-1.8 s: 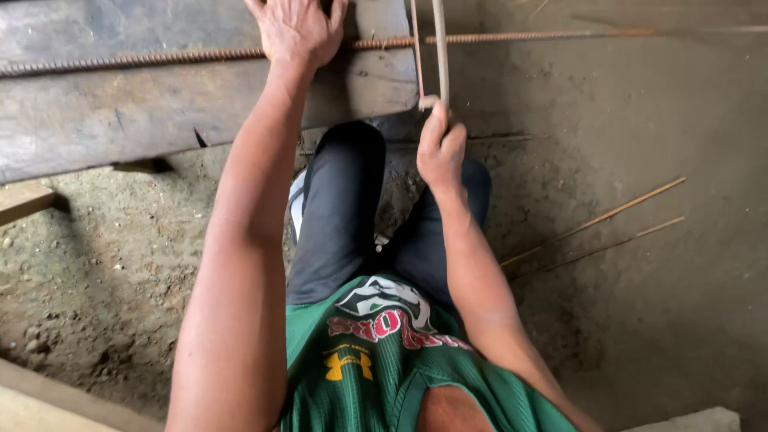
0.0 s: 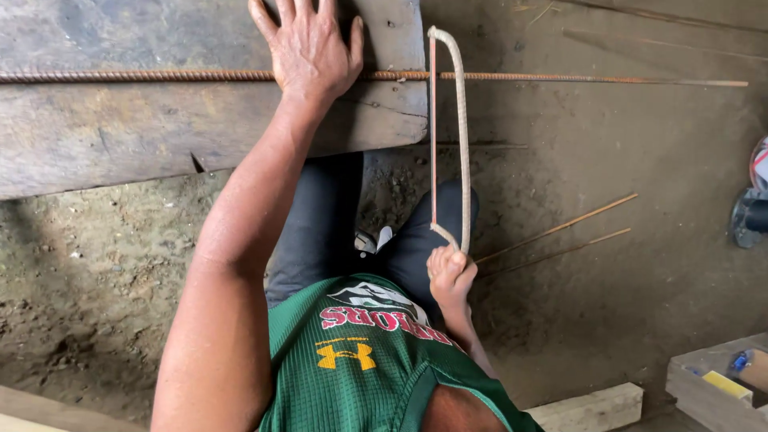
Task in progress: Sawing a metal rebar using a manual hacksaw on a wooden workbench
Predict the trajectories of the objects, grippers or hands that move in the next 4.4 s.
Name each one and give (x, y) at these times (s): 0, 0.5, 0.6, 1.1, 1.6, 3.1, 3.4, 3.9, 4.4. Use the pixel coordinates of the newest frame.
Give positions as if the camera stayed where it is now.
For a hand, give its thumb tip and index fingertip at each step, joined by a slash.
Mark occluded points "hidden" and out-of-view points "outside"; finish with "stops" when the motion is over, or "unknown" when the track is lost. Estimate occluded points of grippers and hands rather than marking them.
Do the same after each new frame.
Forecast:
hacksaw with bent rebar frame: (451, 142) (442, 51) (434, 90) (463, 2) (445, 128) (463, 83) (445, 69) (439, 61) (455, 69)
left hand: (356, 22)/outside (353, 19)/outside (355, 21)/outside (364, 29)/outside (363, 28)/outside (356, 33)/outside stops
right hand: (457, 251)/(454, 250) (437, 151)/(433, 134) (445, 200)/(433, 186) (448, 111)/(431, 122) (433, 224)/(430, 229) (458, 167)/(430, 182) (434, 162)/(419, 181) (428, 159)/(407, 163) (449, 158)/(425, 170)

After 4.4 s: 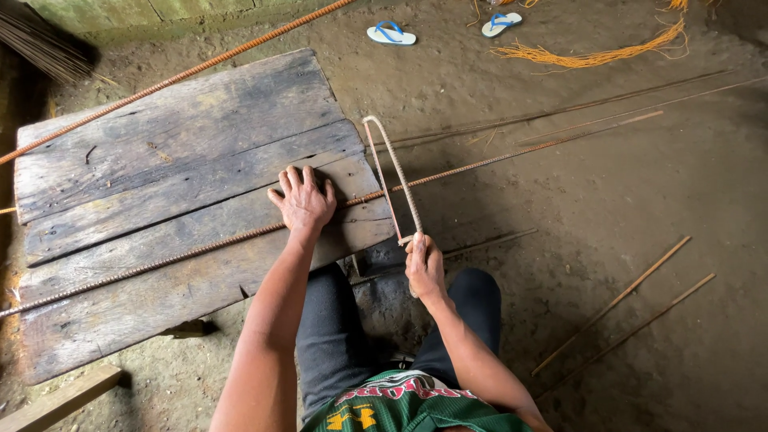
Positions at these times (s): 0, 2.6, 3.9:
right hand: (418, 238)/(408, 255) (431, 268)/(430, 261) (422, 267)/(428, 265)

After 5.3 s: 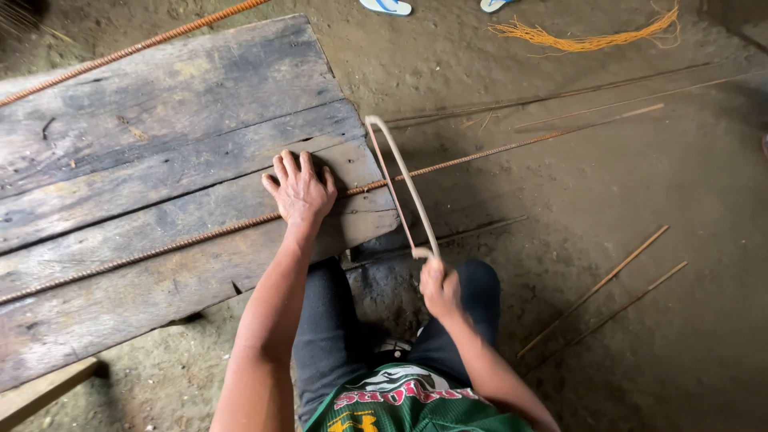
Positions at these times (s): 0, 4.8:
hacksaw with bent rebar frame: (406, 190) (418, 221)
right hand: (432, 267)/(435, 259) (442, 306)/(451, 325)

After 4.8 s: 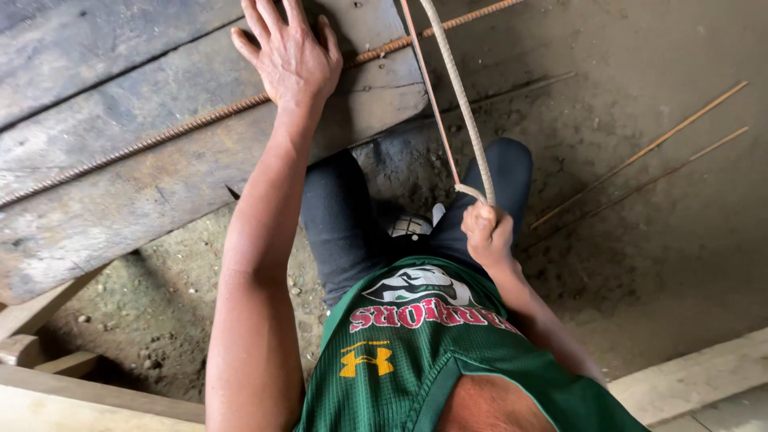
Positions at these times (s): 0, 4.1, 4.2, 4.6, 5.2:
hacksaw with bent rebar frame: (450, 96) (453, 111) (444, 84) (429, 52) (420, 57)
right hand: (474, 206)/(482, 227) (475, 225)/(482, 229) (464, 194)/(473, 191) (464, 163)/(467, 180) (449, 170)/(448, 193)

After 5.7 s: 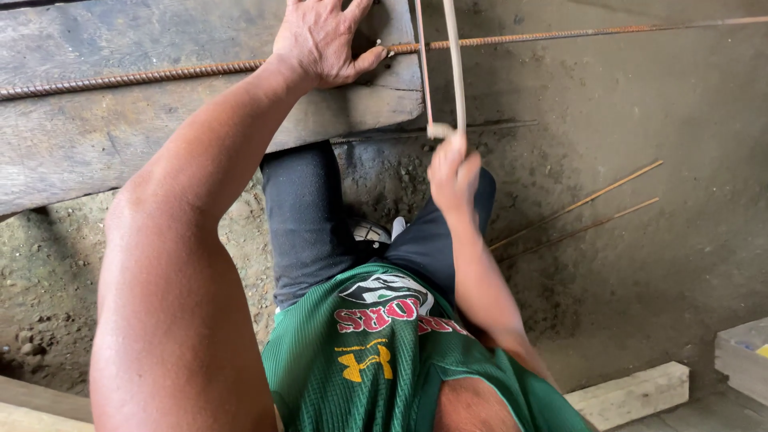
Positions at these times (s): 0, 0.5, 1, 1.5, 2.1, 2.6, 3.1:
hacksaw with bent rebar frame: (440, 38) (448, 87) outside outside (447, 61) (475, 49) (440, 44)
left hand: (380, 48)/outside (391, 47)/outside (389, 46)/outside (389, 49)/outside (396, 53)/outside stops
right hand: (454, 152)/(449, 140) (456, 193)/(452, 213) (457, 93)/(445, 115) (455, 73)/(446, 99) (450, 166)/(446, 179) (469, 146)/(470, 159) (449, 142)/(446, 167)

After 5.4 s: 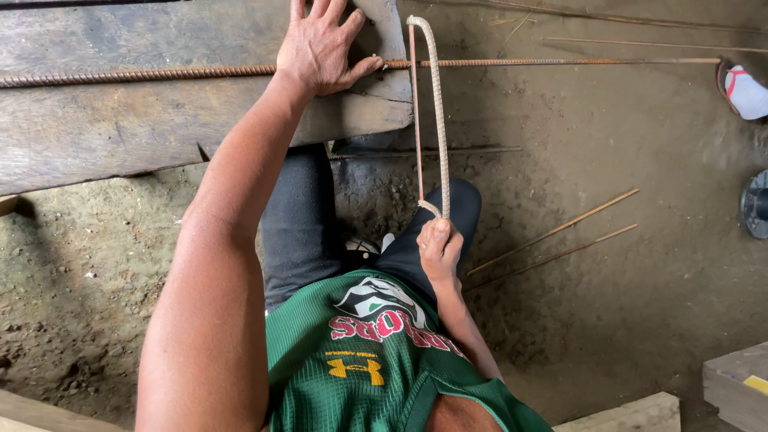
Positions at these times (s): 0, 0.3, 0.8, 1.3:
hacksaw with bent rebar frame: (430, 120) (436, 117) (424, 5) (425, 20)
right hand: (443, 227)/(438, 231) (439, 222)/(448, 217) (447, 107)/(450, 113) (445, 126)/(433, 121)

